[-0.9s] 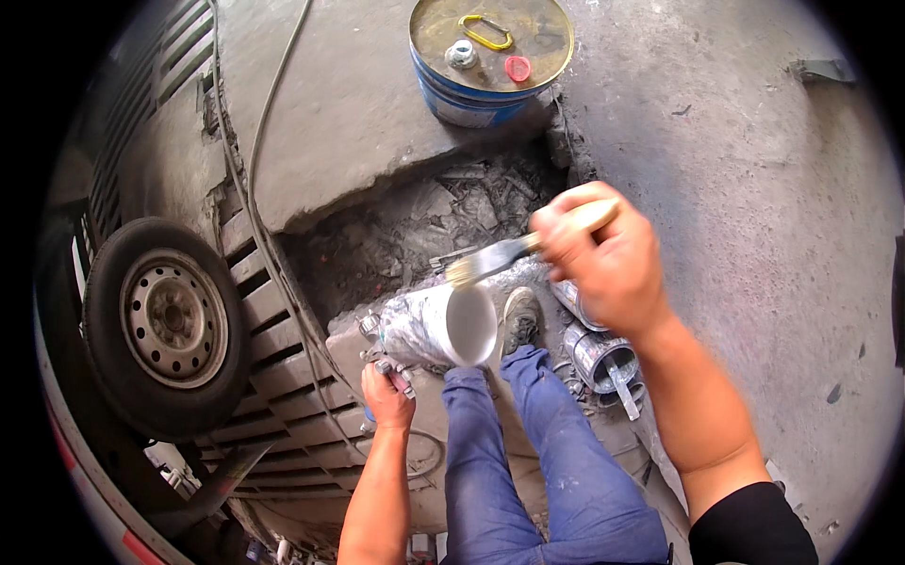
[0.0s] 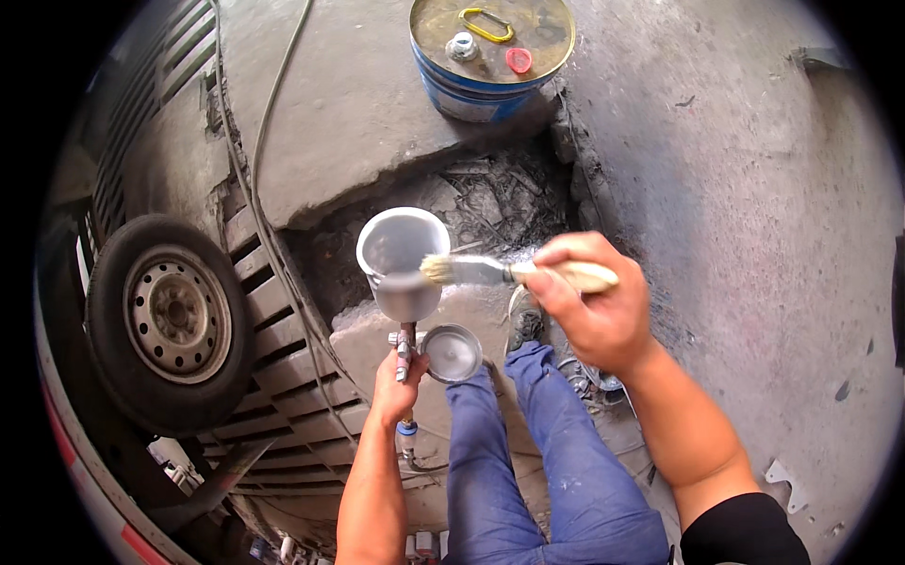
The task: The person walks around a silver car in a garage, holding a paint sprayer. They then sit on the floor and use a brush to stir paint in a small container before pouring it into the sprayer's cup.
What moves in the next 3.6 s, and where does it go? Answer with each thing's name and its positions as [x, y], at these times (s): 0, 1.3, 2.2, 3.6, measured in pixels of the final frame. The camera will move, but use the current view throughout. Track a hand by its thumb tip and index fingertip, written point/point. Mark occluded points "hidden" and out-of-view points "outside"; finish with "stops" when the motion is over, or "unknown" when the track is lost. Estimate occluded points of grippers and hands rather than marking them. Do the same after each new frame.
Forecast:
paint spray gun with cup: [404, 287] [376, 319] [387, 275] [405, 342]
wooden-handled paintbrush: [516, 271] [545, 276] [577, 300] [524, 267]
round sprayer cup lid: [451, 353] [493, 308] [527, 315] [465, 285]
left hand: [426, 359]/[418, 363] [436, 347]/[433, 352] [421, 332]/[406, 330] [411, 415]/[405, 405]
right hand: [550, 261]/[554, 250] [533, 318]/[541, 298] [559, 323]/[566, 311] [504, 297]/[511, 279]

